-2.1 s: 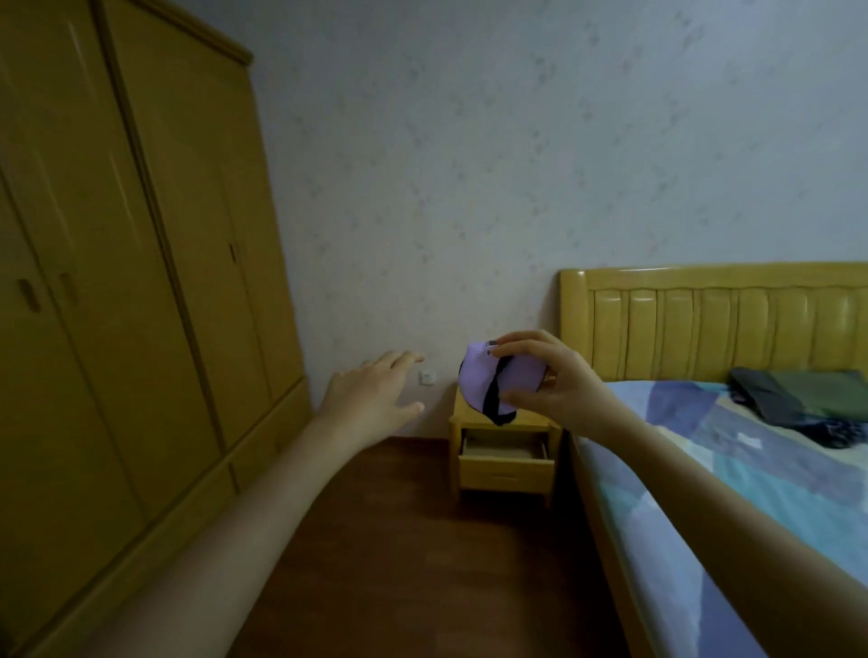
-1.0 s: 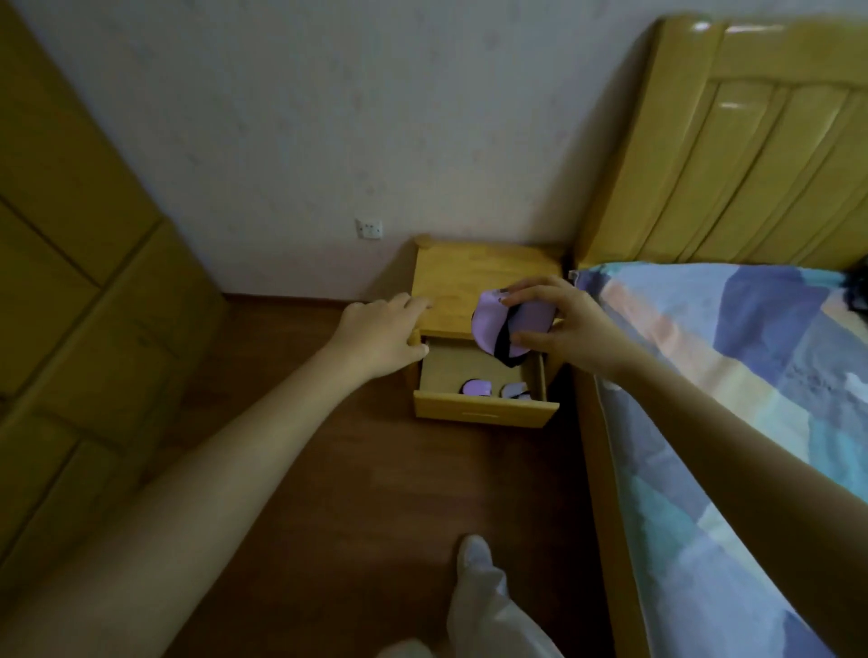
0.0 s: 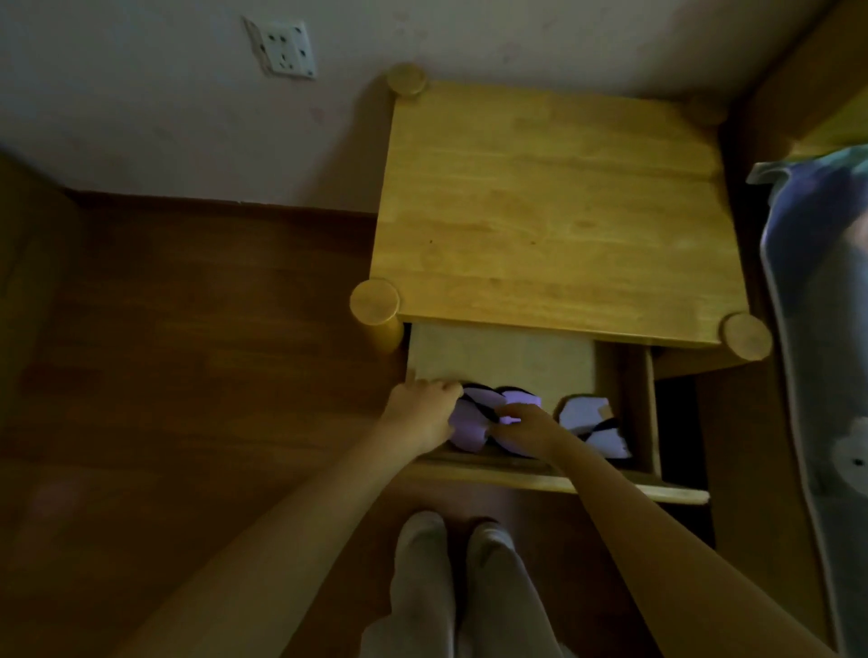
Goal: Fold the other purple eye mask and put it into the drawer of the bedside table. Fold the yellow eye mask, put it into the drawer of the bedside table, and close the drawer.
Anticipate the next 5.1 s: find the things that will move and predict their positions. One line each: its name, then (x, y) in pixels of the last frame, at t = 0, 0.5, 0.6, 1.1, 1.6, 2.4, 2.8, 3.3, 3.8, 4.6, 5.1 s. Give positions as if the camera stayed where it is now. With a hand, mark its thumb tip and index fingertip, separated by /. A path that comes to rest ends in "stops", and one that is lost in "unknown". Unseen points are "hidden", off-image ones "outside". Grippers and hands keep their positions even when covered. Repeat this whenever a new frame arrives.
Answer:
purple eye mask with black strap: (471, 419) (455, 404) (463, 400) hidden hidden hidden hidden hidden hidden hidden hidden
right hand: (491, 426)/(491, 420) (496, 427)/(490, 412) (526, 426)/(516, 408) unknown

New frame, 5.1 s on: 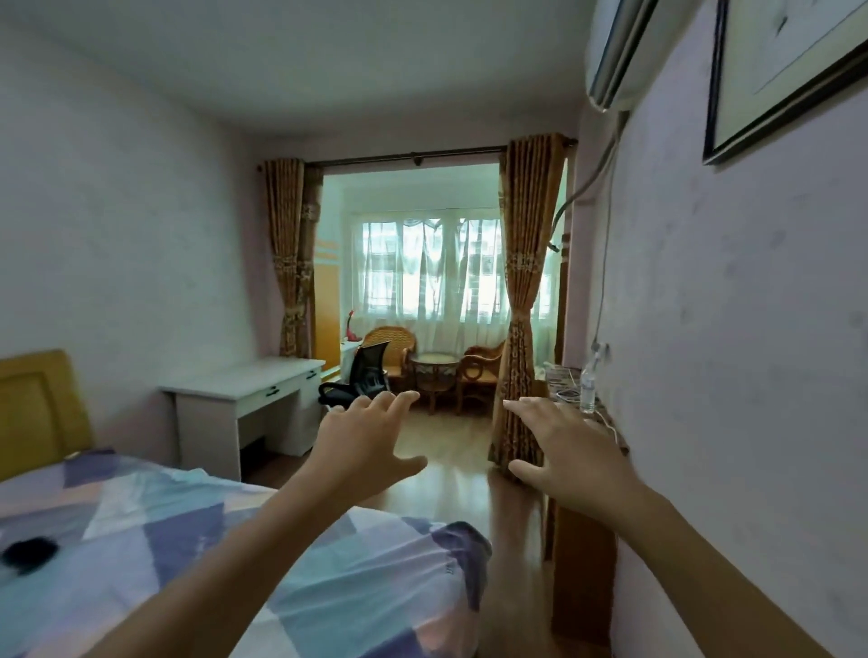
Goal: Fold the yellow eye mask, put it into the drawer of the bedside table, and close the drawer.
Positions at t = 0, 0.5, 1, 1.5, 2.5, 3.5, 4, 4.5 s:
left hand: (436, 450)/(424, 378) (511, 376)/(505, 343) (447, 337)/(440, 314) (406, 318)/(397, 302) (320, 318)/(310, 305) (170, 361)/(152, 352) (86, 455)/(62, 457) (43, 530)/(12, 535)
right hand: (506, 457)/(503, 390) (527, 370)/(528, 337) (472, 336)/(468, 316) (427, 315)/(422, 299) (333, 312)/(323, 303) (171, 351)/(160, 348) (85, 447)/(69, 453) (45, 532)/(15, 544)

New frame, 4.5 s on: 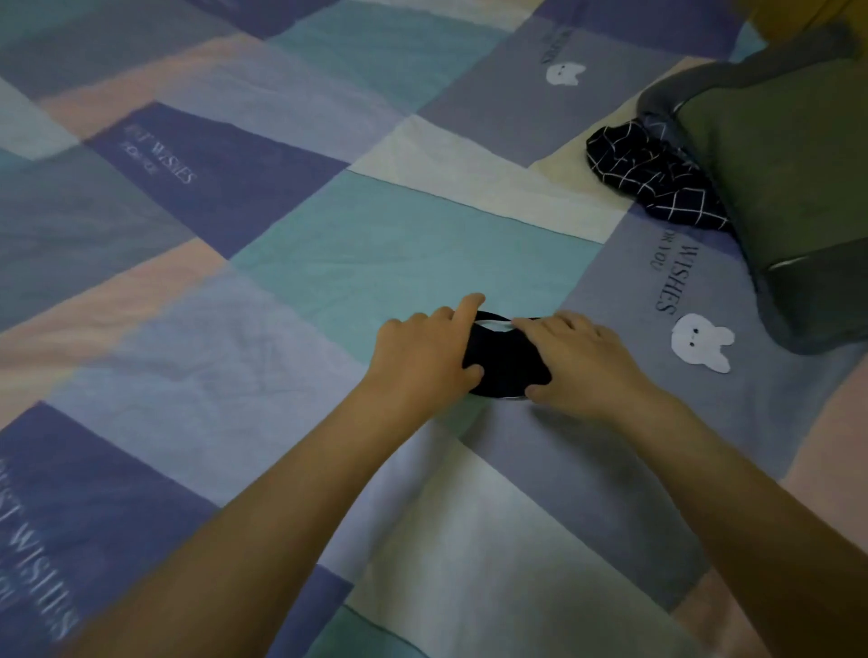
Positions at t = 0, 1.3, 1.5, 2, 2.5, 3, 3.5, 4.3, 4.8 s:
yellow eye mask with black back and strap: (503, 358) (480, 302) (495, 321) (499, 325) (491, 324) (440, 327) (353, 332) (300, 455) outside
left hand: (479, 349)/(480, 276) (483, 281)/(478, 283) (493, 284)/(476, 275) (463, 255)/(463, 264) (482, 303)/(481, 301) (437, 320)/(423, 307) (337, 321)/(317, 310) (272, 464)/(279, 467) outside
right hand: (525, 380)/(514, 315) (512, 285)/(522, 259) (512, 292)/(501, 291) (520, 293)/(518, 312) (510, 319)/(509, 312) (623, 269)/(552, 271) (580, 307)/(535, 318) (225, 536)/(260, 389) outside

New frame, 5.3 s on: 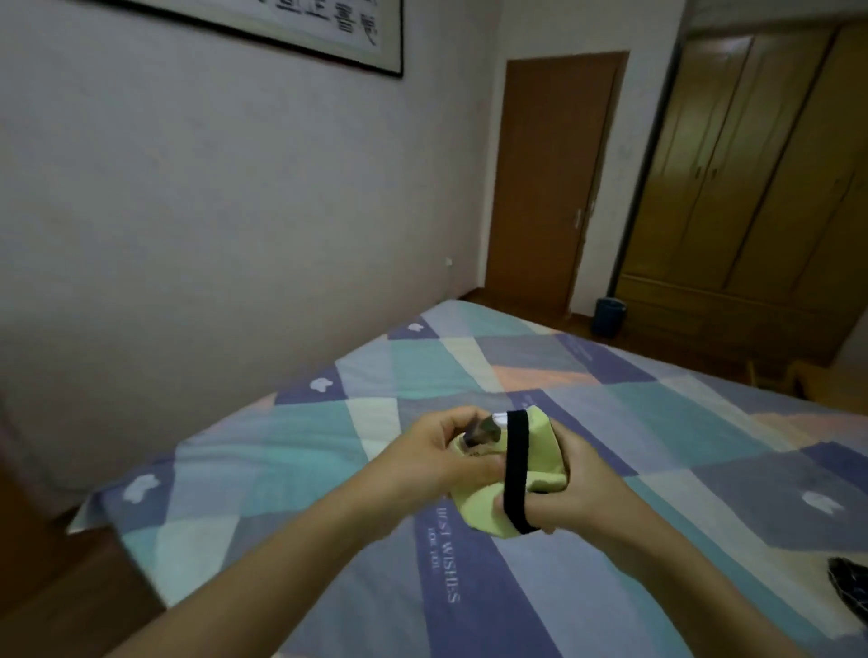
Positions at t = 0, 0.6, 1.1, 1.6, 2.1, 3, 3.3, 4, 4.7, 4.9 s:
yellow eye mask with black back and strap: (507, 471) outside outside outside outside (198, 152) (266, 149) (371, 155) (447, 150) (462, 150)
left hand: (513, 463)/(515, 450) outside outside outside outside (197, 163)/(206, 144) (267, 160)/(275, 143) (364, 154)/(370, 141) (443, 154)/(448, 143) (456, 151)/(461, 141)
right hand: (500, 515)/(487, 446) outside outside outside outside (198, 155)/(199, 145) (266, 152)/(267, 143) (372, 154)/(373, 147) (449, 149)/(449, 143) (463, 149)/(464, 144)

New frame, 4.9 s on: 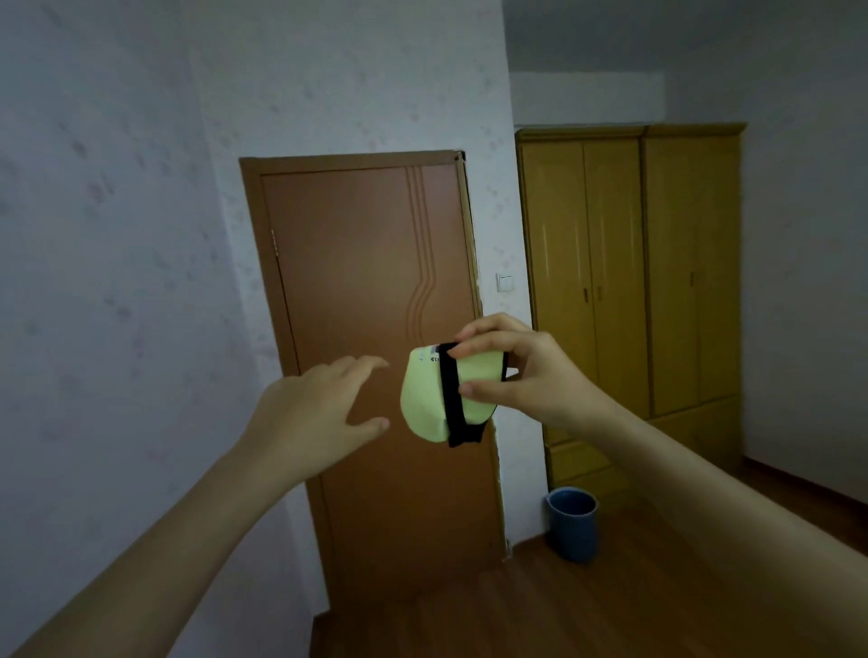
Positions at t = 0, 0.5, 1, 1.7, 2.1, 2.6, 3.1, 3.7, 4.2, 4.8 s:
yellow eye mask with black back and strap: (452, 393) (549, 345) (730, 335) outside outside outside outside outside outside hidden
left hand: (400, 410)/(393, 347) (503, 352)/(505, 323) (690, 341)/(696, 318) (865, 375)/outside outside outside outside outside outside outside
right hand: (462, 387)/(451, 356) (556, 340)/(551, 323) (732, 330)/(730, 317) outside outside outside outside outside outside outside

